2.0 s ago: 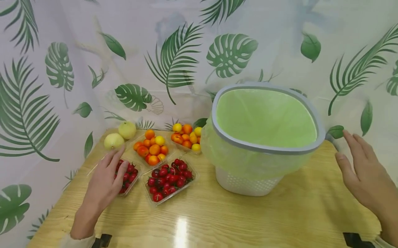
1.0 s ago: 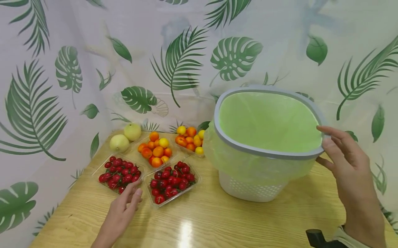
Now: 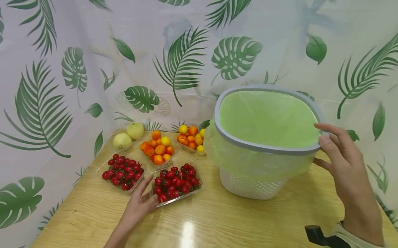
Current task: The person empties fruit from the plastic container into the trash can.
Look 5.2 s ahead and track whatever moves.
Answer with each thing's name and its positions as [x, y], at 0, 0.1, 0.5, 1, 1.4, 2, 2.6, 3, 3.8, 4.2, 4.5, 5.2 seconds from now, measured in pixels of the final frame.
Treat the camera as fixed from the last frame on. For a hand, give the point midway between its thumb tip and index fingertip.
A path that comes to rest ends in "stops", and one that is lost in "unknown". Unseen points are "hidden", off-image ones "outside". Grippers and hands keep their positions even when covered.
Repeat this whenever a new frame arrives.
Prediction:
clear plastic fruit container: [176, 184] [177, 185] [177, 186] [180, 187] [177, 184] [165, 175] [152, 153] [156, 139] [167, 116] [175, 108] [183, 99] [202, 90]
left hand: [166, 180] [166, 180] [166, 180] [168, 180] [166, 178] [151, 170] [138, 152] [138, 140] [148, 118] [155, 109] [161, 103] [180, 93]
right hand: [315, 131] [315, 131] [316, 131] [316, 131] [320, 130] [320, 128] [321, 132] stops

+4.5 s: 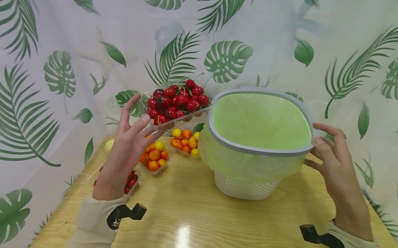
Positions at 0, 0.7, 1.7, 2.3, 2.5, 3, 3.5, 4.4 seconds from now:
clear plastic fruit container: [177, 103] [196, 94] [219, 90] stops
left hand: [155, 107] [174, 97] [199, 91] [209, 93] [211, 93] [212, 96] [212, 97] [215, 99]

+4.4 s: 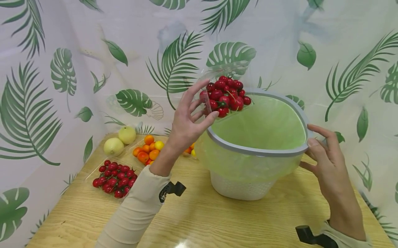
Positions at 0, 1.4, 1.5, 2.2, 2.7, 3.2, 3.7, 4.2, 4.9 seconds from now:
clear plastic fruit container: [225, 90] [230, 87] [230, 87] [233, 88] [233, 87] [234, 87] [234, 86] [235, 84] [221, 87]
left hand: [218, 100] [225, 103] [225, 103] [229, 106] [230, 106] [231, 107] [232, 108] [233, 110] [219, 105]

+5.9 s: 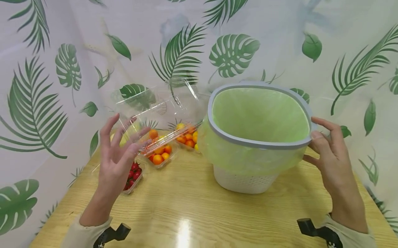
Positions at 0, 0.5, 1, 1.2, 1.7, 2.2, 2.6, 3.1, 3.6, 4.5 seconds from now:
clear plastic fruit container: [160, 117] [163, 148] [172, 169] [178, 177] [180, 185] stops
clear plastic cherry tomato container: [131, 176] [131, 176] [131, 176] [131, 176] [131, 176] [131, 176] [131, 176] [131, 176] [131, 176] [121, 171]
left hand: [141, 130] [147, 152] [163, 166] [168, 170] [168, 173] [166, 175] [159, 170] [132, 153] [116, 152] [117, 166]

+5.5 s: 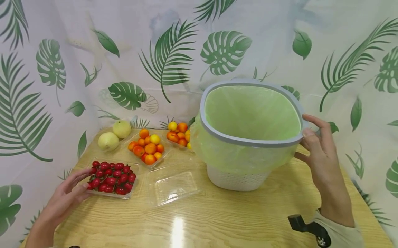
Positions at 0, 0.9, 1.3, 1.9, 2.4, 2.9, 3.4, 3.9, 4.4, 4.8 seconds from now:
clear plastic cherry tomato container: [112, 179] [106, 164] [110, 153] [120, 136] [126, 125] [135, 110] [143, 98] [159, 91] [179, 82] [193, 79]
left hand: [105, 172] [96, 163] [99, 151] [109, 137] [113, 128] [119, 116] [125, 106] [138, 97] [158, 89] [173, 87]

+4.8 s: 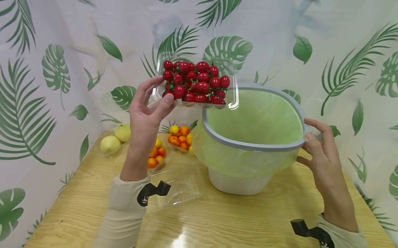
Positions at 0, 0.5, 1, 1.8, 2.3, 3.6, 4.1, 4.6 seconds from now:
clear plastic cherry tomato container: [197, 83] [220, 89] [227, 94] [228, 91] [230, 94] stops
left hand: [176, 91] [199, 95] [208, 100] [212, 98] [215, 100] [219, 107] stops

